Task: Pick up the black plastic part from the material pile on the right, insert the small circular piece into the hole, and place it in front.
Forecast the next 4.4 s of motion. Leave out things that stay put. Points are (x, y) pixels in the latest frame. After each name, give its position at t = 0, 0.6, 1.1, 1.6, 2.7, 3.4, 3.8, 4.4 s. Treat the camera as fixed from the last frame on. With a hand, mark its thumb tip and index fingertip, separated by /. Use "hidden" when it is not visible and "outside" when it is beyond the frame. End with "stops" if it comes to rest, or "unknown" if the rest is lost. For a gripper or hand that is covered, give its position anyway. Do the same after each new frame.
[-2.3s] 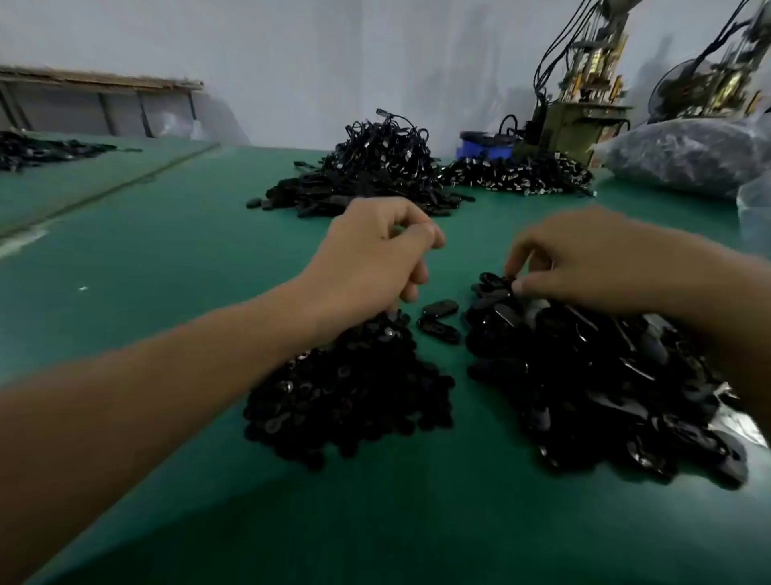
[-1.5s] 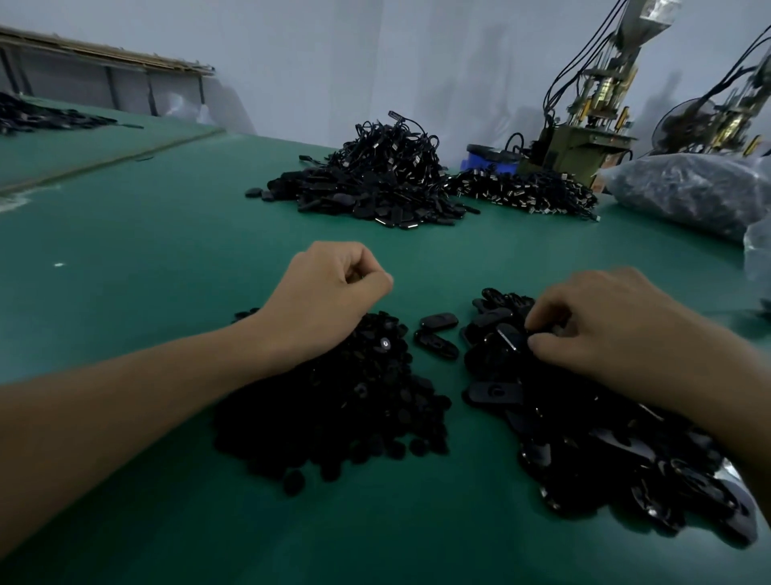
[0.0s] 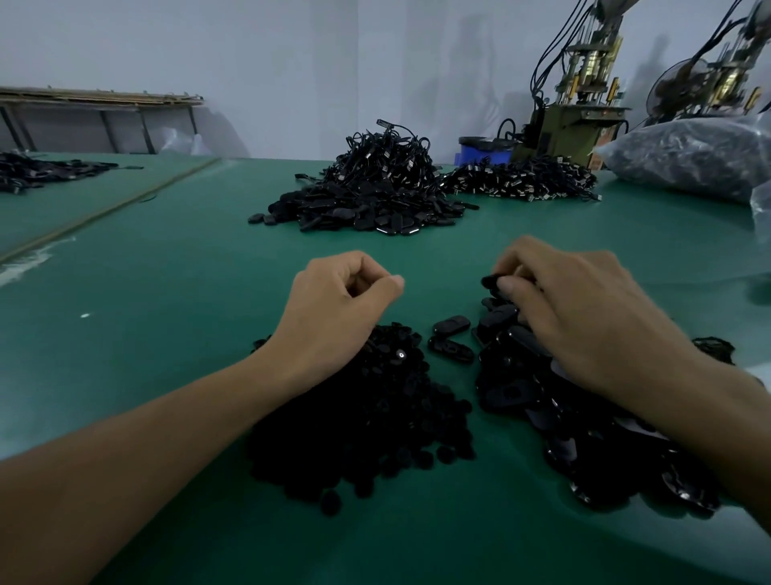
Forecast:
black oval plastic shell: (494, 283) (385, 294) (370, 297) (371, 304) (379, 312) (389, 300) (378, 284) hidden
left hand: (398, 275)/(392, 296) (374, 273)/(374, 293) (362, 302)/(365, 291) (357, 306)/(368, 293) (377, 311)/(382, 298) (388, 323)/(378, 287) (379, 305)/(371, 281) (336, 249)/(336, 214)
right hand: (498, 278)/(494, 287) (388, 302)/(393, 285) (391, 347)/(380, 337) (396, 354)/(388, 350) (411, 314)/(412, 296) (406, 300)/(406, 288) (425, 290)/(412, 286) (444, 323)/(437, 343)

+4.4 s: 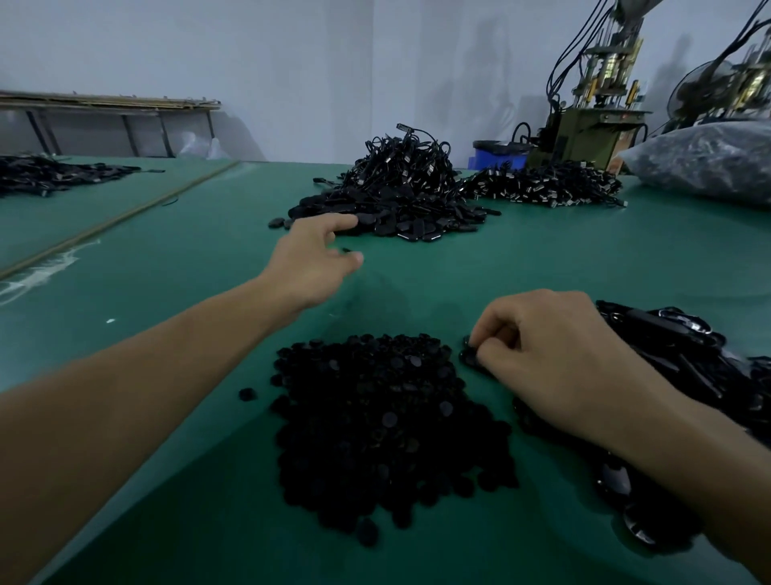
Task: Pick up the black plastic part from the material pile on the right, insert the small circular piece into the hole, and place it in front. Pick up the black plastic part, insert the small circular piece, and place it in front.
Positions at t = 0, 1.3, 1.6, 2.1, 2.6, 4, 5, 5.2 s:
black oval plastic shell: (475, 358) (482, 336) (467, 346) (412, 301) (372, 267) stops
black oval plastic shell: (482, 339) (482, 339) (482, 339) (482, 339) (489, 326) (530, 331) (449, 302) (435, 296)
left hand: (361, 256)/(361, 220) (430, 323)/(447, 312) (456, 325)/(464, 320) (402, 289)/(405, 253) (485, 312)/(478, 312) (516, 325)/(519, 322) (570, 348)/(548, 339) (566, 435)/(544, 391)
right hand: (478, 338)/(470, 359) (504, 331)/(511, 346) (470, 328)/(470, 358) (545, 279)/(523, 293) (564, 286)/(527, 282) (696, 248)/(649, 261) (645, 297)/(658, 303) (628, 302)/(639, 307)

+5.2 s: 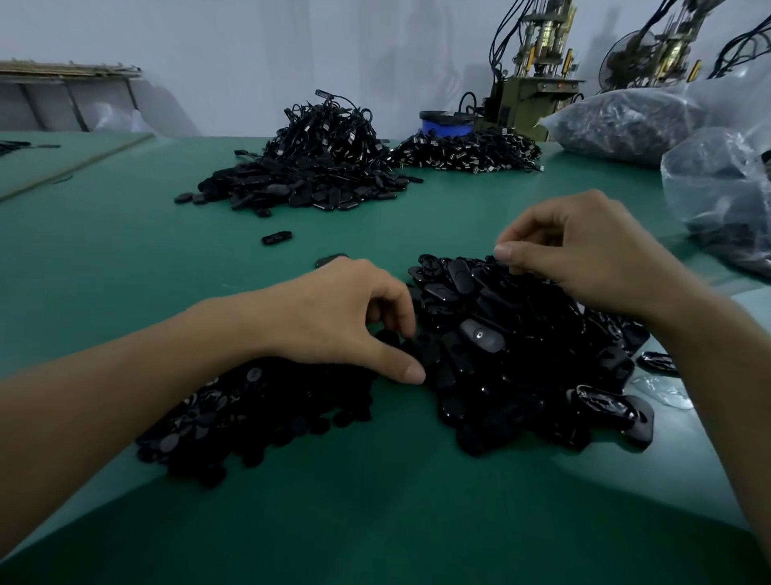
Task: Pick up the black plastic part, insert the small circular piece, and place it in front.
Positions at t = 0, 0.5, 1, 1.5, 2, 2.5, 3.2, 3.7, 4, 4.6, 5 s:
black oval plastic shell: (407, 347) (373, 254) (361, 268) (396, 278) (312, 274) (297, 290) (292, 280) (297, 277) (292, 275) (292, 284) (291, 276)
small black round button: hidden hidden hidden hidden hidden (332, 267) (309, 280) hidden hidden hidden hidden
left hand: (424, 373)/(414, 338) (374, 265)/(362, 257) (364, 265)/(360, 277) (404, 284)/(399, 288) (315, 271)/(312, 267) (299, 291)/(305, 272) (305, 295)/(304, 263) (302, 292)/(307, 261) (299, 286)/(306, 265) (297, 295)/(303, 275) (299, 294)/(291, 261)
right hand: (490, 252)/(498, 255) (502, 237)/(497, 237) (465, 355)/(471, 347) (440, 269)/(443, 272) (360, 230)/(358, 232) (335, 265)/(327, 261) (312, 283)/(304, 276) (309, 276)/(332, 269) (303, 280)/(327, 282) (306, 289)/(301, 287) (311, 287)/(304, 276)

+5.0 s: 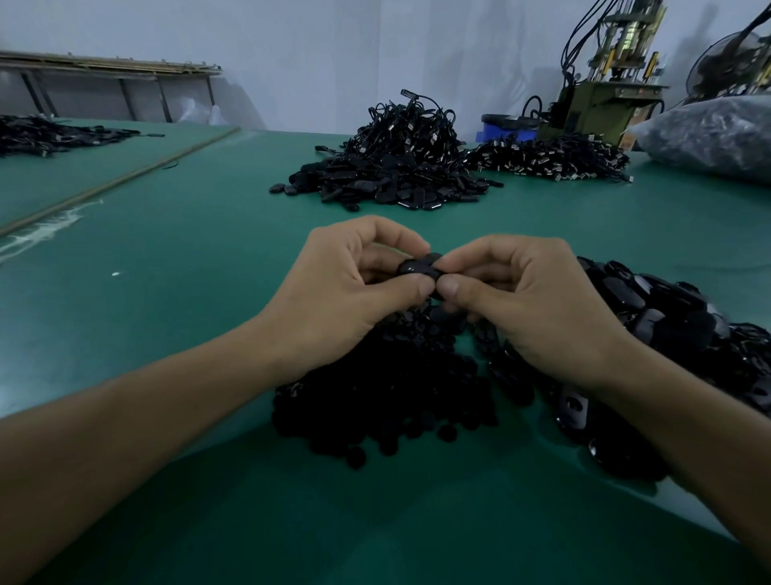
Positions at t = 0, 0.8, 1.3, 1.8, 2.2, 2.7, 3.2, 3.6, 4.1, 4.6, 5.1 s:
black oval plastic shell: (420, 271) (423, 280) (427, 278) (422, 279) (424, 284) (407, 264) (339, 260) hidden hidden hidden hidden
black oval plastic shell: hidden hidden hidden hidden hidden hidden (506, 367) (474, 314) (441, 291) (367, 273) (374, 258)
left hand: (423, 289)/(424, 257) (427, 297)/(425, 272) (428, 292)/(430, 270) (425, 296)/(424, 277) (424, 299)/(425, 284) (401, 269)/(401, 262) (339, 249)/(330, 250) (398, 254)/(393, 270) (426, 291)/(427, 281) (360, 266)/(370, 261) (362, 251)/(374, 237)
right hand: (438, 284)/(435, 272) (435, 295)/(438, 286) (440, 287)/(443, 283) (435, 285)/(438, 286) (434, 294)/(440, 294) (441, 277)/(436, 269) (485, 390)/(513, 376) (482, 301)/(465, 308) (455, 286)/(454, 285) (420, 352)/(428, 360) (428, 330)/(407, 318)

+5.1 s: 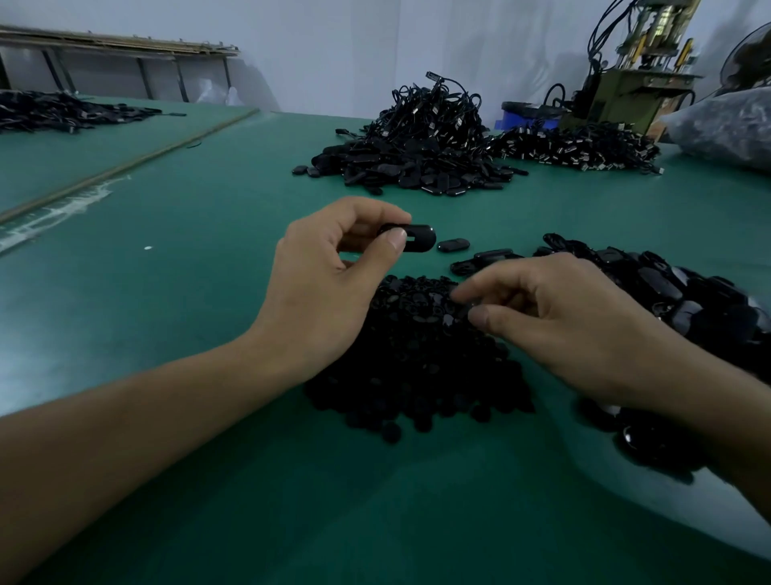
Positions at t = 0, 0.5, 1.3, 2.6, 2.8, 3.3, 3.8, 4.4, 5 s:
black oval plastic shell: (410, 238) (430, 258) (434, 263) (443, 273) (439, 273) (437, 269) (442, 267) stops
small black round button: hidden (462, 287) (468, 267) hidden hidden hidden hidden hidden hidden
left hand: (397, 231)/(412, 216) (428, 254)/(432, 236) (427, 268)/(436, 246) (450, 287)/(462, 259) (447, 282)/(457, 262) (451, 281)/(452, 248) (451, 283)/(455, 256) (449, 275)/(455, 250) (446, 280)/(450, 258)
right hand: (460, 313)/(439, 300) (464, 286)/(453, 285) (471, 272)/(474, 267) (452, 278)/(483, 267) (456, 279)/(467, 272) (450, 279)/(450, 272) (460, 281)/(464, 276) stops

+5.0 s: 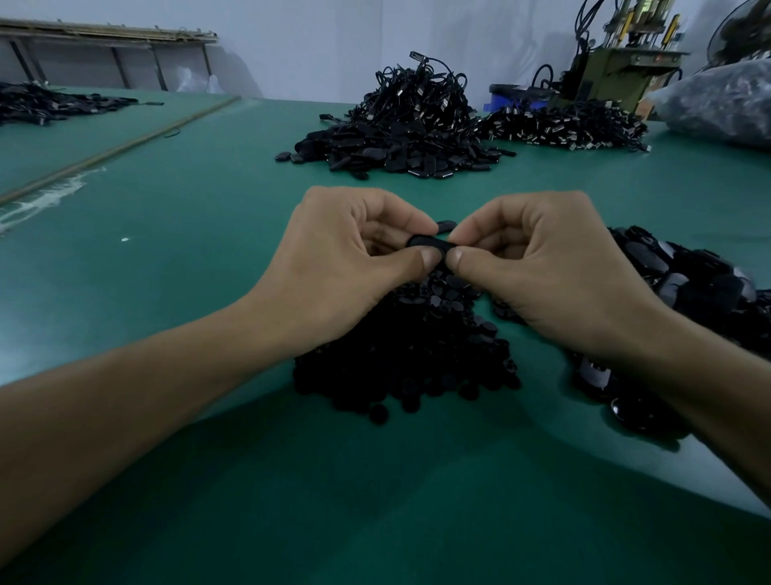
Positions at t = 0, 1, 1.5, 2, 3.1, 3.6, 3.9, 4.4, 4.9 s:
black oval plastic shell: (431, 246) (426, 257) (425, 255) (426, 253) (356, 222) hidden hidden hidden hidden
black oval plastic shell: hidden hidden hidden hidden (573, 336) (443, 269) (443, 267) (419, 251) (412, 246)
left hand: (432, 259)/(434, 236) (428, 275)/(431, 259) (424, 272)/(430, 254) (429, 268)/(431, 248) (365, 193)/(366, 197) (428, 224)/(435, 223) (427, 257)/(435, 256) (401, 242)/(417, 233) (402, 236)/(405, 243)
right hand: (445, 254)/(450, 255) (438, 267)/(448, 265) (437, 269)/(448, 265) (435, 264)/(446, 265) (564, 371)/(533, 314) (464, 271)/(453, 259) (460, 269)/(445, 259) (432, 327)/(436, 321) (440, 296)/(436, 303)

